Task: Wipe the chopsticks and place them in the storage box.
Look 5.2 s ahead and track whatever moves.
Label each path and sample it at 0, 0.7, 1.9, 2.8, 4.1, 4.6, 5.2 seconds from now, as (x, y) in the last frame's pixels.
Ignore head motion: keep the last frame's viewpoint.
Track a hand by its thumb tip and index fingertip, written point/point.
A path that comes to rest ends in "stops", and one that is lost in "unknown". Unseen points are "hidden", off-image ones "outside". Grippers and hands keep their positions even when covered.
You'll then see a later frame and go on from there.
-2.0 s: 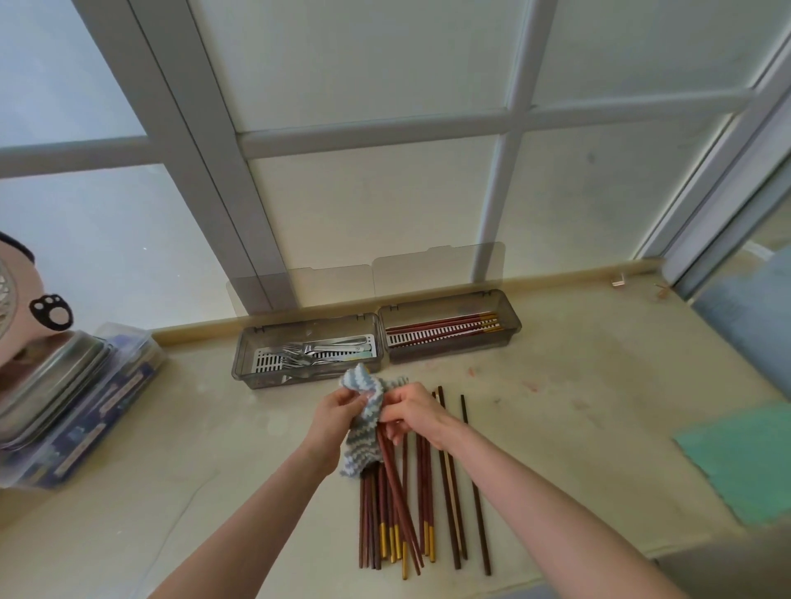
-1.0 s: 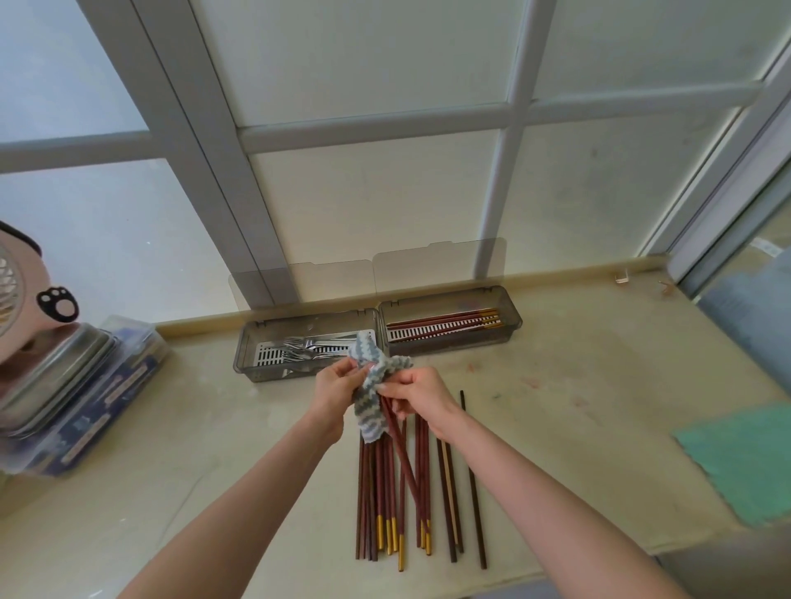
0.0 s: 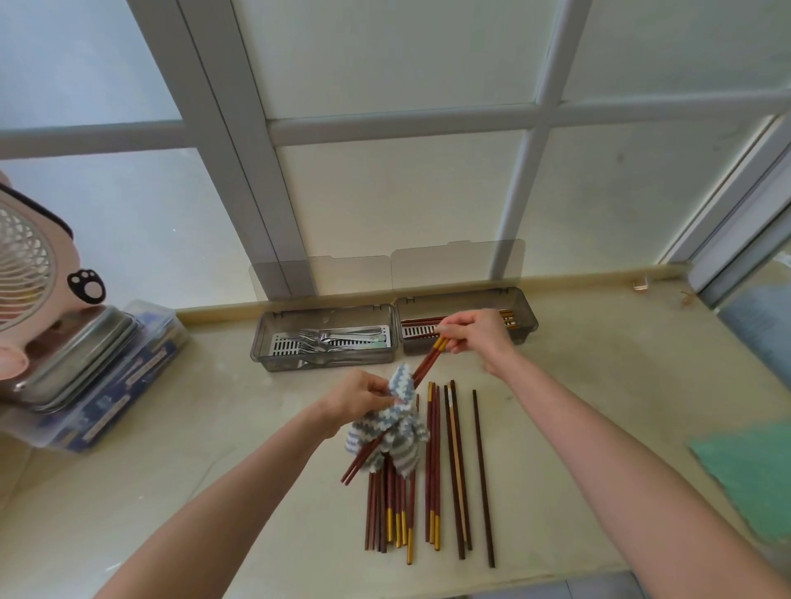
blue and white striped cloth: (392, 427) (393, 396) (339, 373) (355, 397) (334, 420) (328, 428) (360, 417)
red gold-ended chopsticks: (395, 409) (374, 341) (445, 328) (464, 328) hidden hidden hidden
red gold-ended chopsticks: hidden hidden hidden hidden (396, 468) (396, 471) (396, 441)
left hand: (392, 401)/(400, 402) (378, 375)/(390, 372) (321, 345)/(316, 348) (336, 373)/(344, 370) (314, 395)/(320, 391) (308, 405)/(315, 401) (357, 390)/(366, 382)
right hand: (438, 331)/(437, 328) (447, 335)/(448, 335) (499, 350)/(503, 348) (515, 302)/(511, 304) (396, 427)/(406, 425) (387, 432)/(400, 434) (372, 405)/(371, 402)

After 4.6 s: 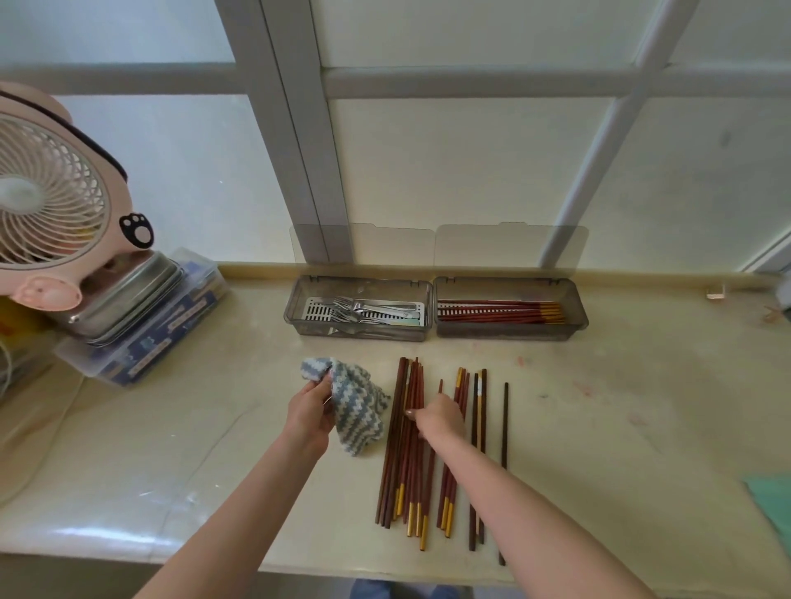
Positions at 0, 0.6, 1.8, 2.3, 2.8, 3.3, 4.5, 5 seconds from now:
blue and white striped cloth: (352, 400) (385, 395) (404, 378) (344, 320) (387, 366) (407, 368) (395, 404) (349, 394)
red gold-ended chopsticks: (415, 451) (420, 425) (402, 352) (388, 344) (372, 323) (388, 293) (493, 309) hidden
left hand: (335, 374)/(342, 371) (386, 367)/(395, 360) (393, 346)/(400, 346) (340, 290)/(341, 293) (377, 325)/(383, 331) (412, 343)/(416, 340) (388, 378)/(401, 378) (334, 371)/(347, 368)
right hand: (411, 411)/(424, 415) (399, 384)/(399, 381) (411, 368)/(405, 388) (424, 378)/(424, 401) (419, 373)/(406, 389) (419, 368)/(415, 378) (512, 319)/(510, 288) (428, 411)/(405, 409)

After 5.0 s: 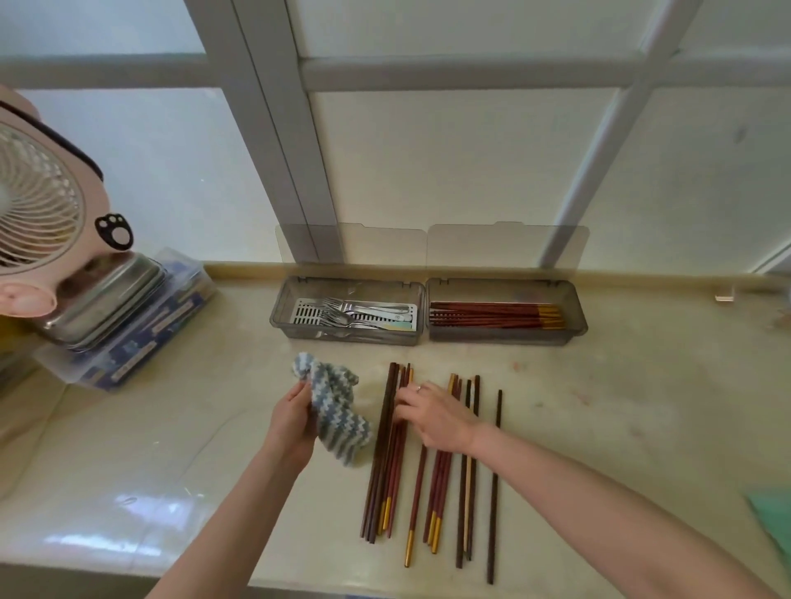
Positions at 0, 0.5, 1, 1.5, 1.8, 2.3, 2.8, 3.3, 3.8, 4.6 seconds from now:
blue and white striped cloth: (334, 404) (327, 417) (326, 418) (339, 431) (341, 430) (358, 419) (355, 387) (377, 400) (346, 355) (369, 383)
red gold-ended chopsticks: (398, 451) (405, 454) (374, 412) (409, 440) (401, 443) (383, 432) (376, 400) (386, 394) (374, 391) (362, 348)
left hand: (317, 380)/(332, 376) (302, 392)/(320, 388) (304, 389)/(321, 386) (325, 396)/(339, 395) (327, 396)/(343, 395) (363, 388)/(379, 387) (347, 359)/(356, 356) (372, 374)/(380, 375) (330, 325)/(328, 328) (370, 363)/(372, 365)
right hand: (417, 420)/(394, 417) (422, 437)/(409, 434) (391, 415)/(381, 408) (401, 425)/(417, 422) (394, 429)/(406, 426) (377, 407)/(367, 403) (383, 414)/(369, 436) (386, 399)/(379, 412) (399, 425)/(389, 447) (404, 411)/(396, 412)

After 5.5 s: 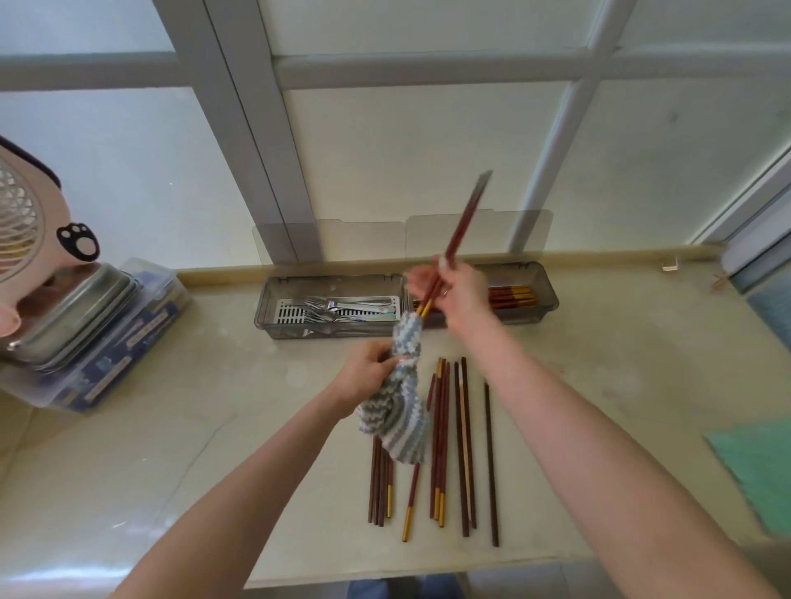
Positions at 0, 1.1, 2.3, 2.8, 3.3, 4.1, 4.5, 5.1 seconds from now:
blue and white striped cloth: (399, 398) (354, 397) (351, 408) (357, 414) (366, 409) (346, 355) (352, 357) (357, 385)
red gold-ended chopsticks: (440, 442) (440, 442) (431, 425) (441, 435) (423, 413) (365, 372) (371, 372) (363, 367)
left hand: (402, 358)/(406, 370) (336, 371)/(350, 362) (334, 384)/(348, 376) (338, 386)/(352, 381) (353, 379)/(368, 378) (330, 325)/(336, 322) (337, 328)/(349, 328) (353, 358)/(354, 363)
right hand: (437, 263)/(427, 262) (443, 365)/(425, 369) (436, 402)/(428, 410) (434, 420)/(445, 413) (420, 399)/(420, 406) (385, 396)/(374, 417) (386, 396)/(376, 412) (385, 399)/(379, 419)

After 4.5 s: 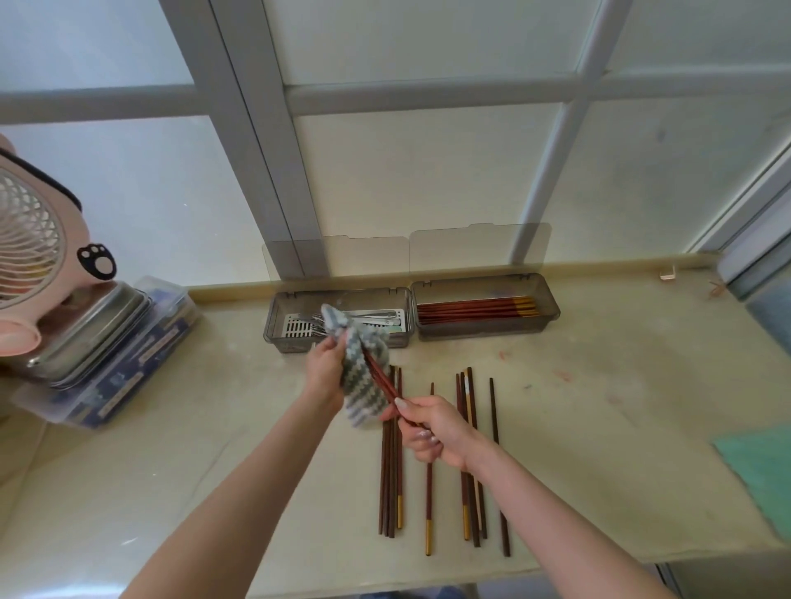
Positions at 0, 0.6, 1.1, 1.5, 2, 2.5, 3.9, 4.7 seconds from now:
blue and white striped cloth: (361, 368) (366, 396) (364, 385) (375, 395) (388, 398) (404, 414) (373, 409) (385, 426)
red gold-ended chopsticks: (381, 380) (373, 377) (369, 372) (354, 346) (376, 320) (428, 324) (480, 308) (480, 308)
left hand: (346, 339)/(358, 340) (362, 369)/(363, 373) (353, 361)/(362, 366) (368, 373)/(378, 368) (387, 368)/(397, 366) (413, 392)/(416, 395) (356, 374)/(376, 377) (369, 393)/(388, 399)
right hand: (395, 405)/(385, 420) (395, 408)/(389, 428) (389, 403)/(385, 420) (392, 397)/(377, 397) (412, 360)/(408, 367) (422, 339)/(406, 348) (458, 424)/(426, 421) (466, 440)/(444, 438)

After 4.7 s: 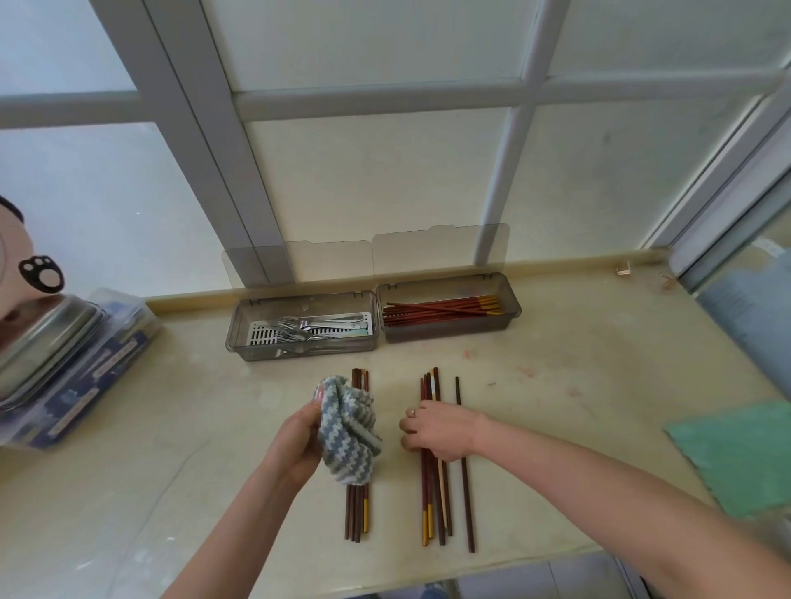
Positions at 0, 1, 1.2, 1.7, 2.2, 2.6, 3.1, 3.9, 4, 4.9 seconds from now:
blue and white striped cloth: (347, 430) (366, 460) (353, 461) (357, 449) (337, 415) (266, 344) (357, 380) (263, 313) (273, 321) (345, 394)
red gold-ended chopsticks: (426, 459) (371, 417) (386, 407) (339, 382) (308, 359) (321, 382) (325, 338) (331, 356) (337, 355) (333, 331)
left hand: (330, 398)/(350, 403) (354, 409)/(379, 425) (347, 407)/(370, 429) (355, 411)/(360, 416) (333, 371)/(332, 378) (261, 318)/(257, 333) (361, 366)/(361, 360) (264, 283)/(256, 296) (266, 283)/(263, 295) (358, 364)/(362, 369)
right hand: (431, 439)/(410, 439) (381, 386)/(373, 393) (387, 389)/(390, 396) (360, 363)/(341, 348) (349, 402)/(352, 425) (361, 413)/(377, 437) (366, 379)/(368, 401) (382, 397)/(402, 422) (385, 398)/(405, 423) (359, 369)/(359, 355)

